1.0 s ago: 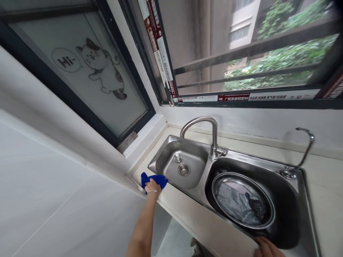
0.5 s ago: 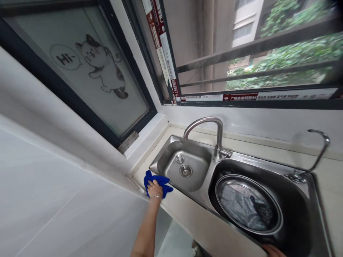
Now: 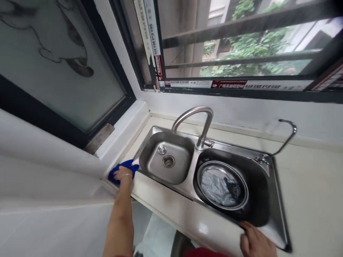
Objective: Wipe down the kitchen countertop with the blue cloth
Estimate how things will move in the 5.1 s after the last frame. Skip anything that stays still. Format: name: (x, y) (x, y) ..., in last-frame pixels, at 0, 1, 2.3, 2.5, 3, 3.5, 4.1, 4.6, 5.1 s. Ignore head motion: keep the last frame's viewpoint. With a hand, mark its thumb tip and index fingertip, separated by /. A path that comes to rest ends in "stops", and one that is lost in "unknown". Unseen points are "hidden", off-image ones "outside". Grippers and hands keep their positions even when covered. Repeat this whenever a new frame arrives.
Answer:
blue cloth: (123, 172) (197, 223) outside outside outside hidden hidden hidden outside
left hand: (128, 170)/(121, 171) (191, 234)/(196, 218) outside outside outside unknown
right hand: (246, 237)/(241, 227) (250, 237)/(241, 226) outside outside outside outside unknown

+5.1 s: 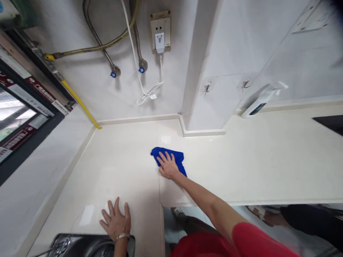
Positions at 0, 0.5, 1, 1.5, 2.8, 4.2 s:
blue cloth: (169, 161) (159, 189) (216, 184) (242, 194) (283, 197) (219, 191)
right hand: (160, 168)/(157, 158) (154, 207)/(146, 199) (211, 193)/(202, 181) (237, 196)/(233, 185) (280, 199)/(275, 188) (224, 207)/(211, 192)

